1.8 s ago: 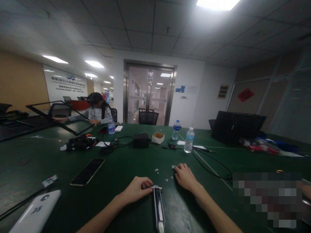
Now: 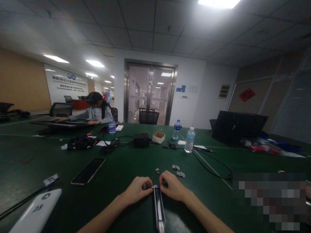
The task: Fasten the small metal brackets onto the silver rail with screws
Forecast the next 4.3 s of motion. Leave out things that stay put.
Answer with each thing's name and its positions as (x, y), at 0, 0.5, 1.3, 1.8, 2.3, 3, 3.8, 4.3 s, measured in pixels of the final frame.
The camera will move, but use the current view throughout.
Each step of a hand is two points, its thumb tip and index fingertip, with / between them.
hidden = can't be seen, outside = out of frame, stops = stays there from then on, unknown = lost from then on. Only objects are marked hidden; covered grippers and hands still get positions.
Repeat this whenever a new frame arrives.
right hand: (162, 186)/(161, 186) (163, 186)/(161, 186) (156, 187)/(155, 187) (156, 186)/(156, 186) (155, 187)/(156, 187) (162, 186)/(161, 187) (162, 189)/(161, 189) (163, 189)/(161, 190)

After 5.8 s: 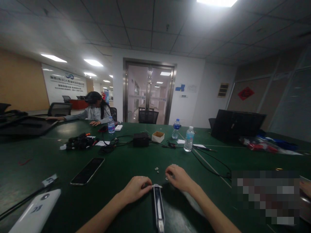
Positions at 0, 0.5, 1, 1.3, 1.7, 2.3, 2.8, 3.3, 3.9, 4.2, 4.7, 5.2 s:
left hand: (152, 188)/(153, 187) (151, 191)/(153, 187) (151, 191)/(151, 187) (151, 190)/(151, 188) (151, 190)/(152, 187) (150, 190)/(152, 187) (151, 189)/(151, 188) (151, 190)/(151, 187) (152, 186)/(154, 184) (152, 185)/(154, 183) (145, 189)/(147, 187) (148, 189)/(150, 188)
right hand: (167, 174)/(166, 176) (173, 177)/(171, 176) (173, 177)/(171, 177) (174, 178)/(172, 178) (174, 181)/(173, 180) (172, 180)/(169, 179) (160, 184)/(157, 184) (158, 183)/(155, 184) (155, 184)/(155, 184) (156, 182)/(156, 182) (165, 186)/(164, 187) (164, 188)/(163, 189)

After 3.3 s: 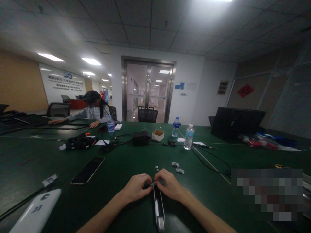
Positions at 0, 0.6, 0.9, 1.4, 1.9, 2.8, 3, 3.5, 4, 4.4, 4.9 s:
small metal bracket: (180, 171) (180, 171) (180, 171) (180, 171) (180, 171) (180, 171) (180, 171) (179, 172) (154, 178) (146, 180) (145, 186)
left hand: (151, 188)/(151, 185) (152, 184)/(154, 182) (152, 184)/(154, 181) (145, 187)/(147, 185) (148, 188)/(150, 187) (151, 187)/(153, 187) (150, 189)/(153, 186) (150, 185)/(152, 183) (154, 179)/(154, 179) (147, 175)/(147, 178) (145, 180)/(147, 183)
right hand: (158, 181)/(155, 182) (155, 182)/(155, 182) (156, 181)/(155, 180) (165, 184)/(164, 185) (164, 186)/(163, 187) (164, 185)/(163, 187) (169, 172)/(168, 171) (180, 167)/(180, 169) (158, 174)/(157, 175) (161, 174)/(160, 176) (175, 167)/(173, 162)

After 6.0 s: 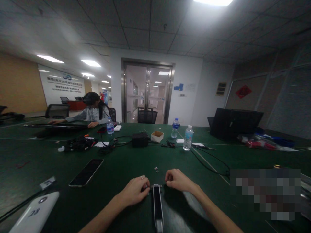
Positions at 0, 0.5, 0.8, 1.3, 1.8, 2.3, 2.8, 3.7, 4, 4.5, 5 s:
small metal bracket: (171, 178) (167, 191) (167, 192) (166, 193) stops
right hand: (169, 183)/(166, 183) (165, 189)/(163, 186) (166, 191)/(163, 188) (164, 191)/(161, 189) (164, 192)/(160, 188) (164, 186)/(161, 182) (167, 178)/(164, 178) (165, 186)/(162, 187) (164, 187)/(162, 187) (162, 190)/(161, 187) (160, 174)/(155, 166)

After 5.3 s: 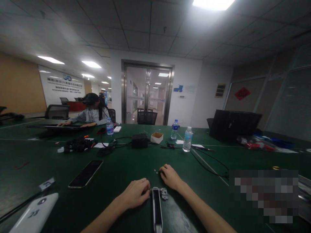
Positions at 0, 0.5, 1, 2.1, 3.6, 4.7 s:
left hand: (148, 192)/(149, 193) (148, 183)/(150, 181) (150, 185)/(153, 184) (149, 190)/(149, 190) (150, 191)/(152, 187) (145, 188)/(148, 186)
right hand: (162, 173)/(159, 172) (162, 177)/(159, 176) (152, 184)/(153, 179) (164, 192)/(163, 192) (160, 176)/(157, 173) (161, 188)/(159, 188)

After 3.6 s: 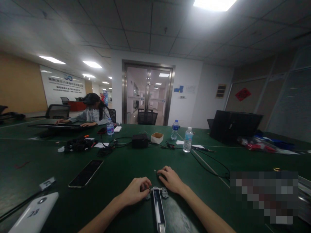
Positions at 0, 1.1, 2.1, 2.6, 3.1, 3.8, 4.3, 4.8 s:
silver metal rail: (159, 209) (154, 207) stops
right hand: (160, 177)/(157, 173) (161, 188)/(160, 188) stops

